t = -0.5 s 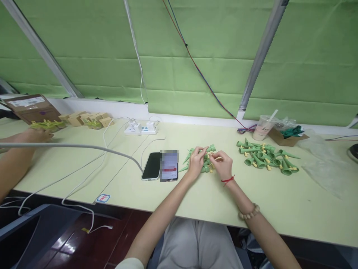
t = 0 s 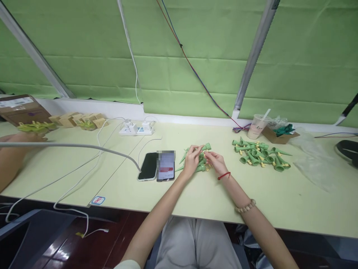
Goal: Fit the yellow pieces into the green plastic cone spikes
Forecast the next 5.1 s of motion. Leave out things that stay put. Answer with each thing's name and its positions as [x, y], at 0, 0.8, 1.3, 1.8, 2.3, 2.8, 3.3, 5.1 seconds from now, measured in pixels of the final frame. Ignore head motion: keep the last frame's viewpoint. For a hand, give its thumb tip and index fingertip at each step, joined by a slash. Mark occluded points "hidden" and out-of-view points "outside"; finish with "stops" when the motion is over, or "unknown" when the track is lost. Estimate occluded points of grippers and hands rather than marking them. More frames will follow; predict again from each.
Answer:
green plastic cone spike: [205, 148] hidden hidden [222, 146] [201, 148] [200, 149] [201, 151] hidden
left hand: [199, 152]/[206, 146] [193, 150]/[195, 147] [207, 158]/[213, 156] [203, 156]/[207, 152] [206, 152]/[206, 151] [205, 151]/[201, 158] [205, 154]/[204, 156] unknown
right hand: [204, 152]/[204, 154] [214, 151]/[215, 146] [225, 157]/[229, 149] [222, 149]/[222, 145] [208, 150]/[206, 150] [208, 149]/[209, 155] [206, 153]/[206, 155] [204, 158]/[204, 160]

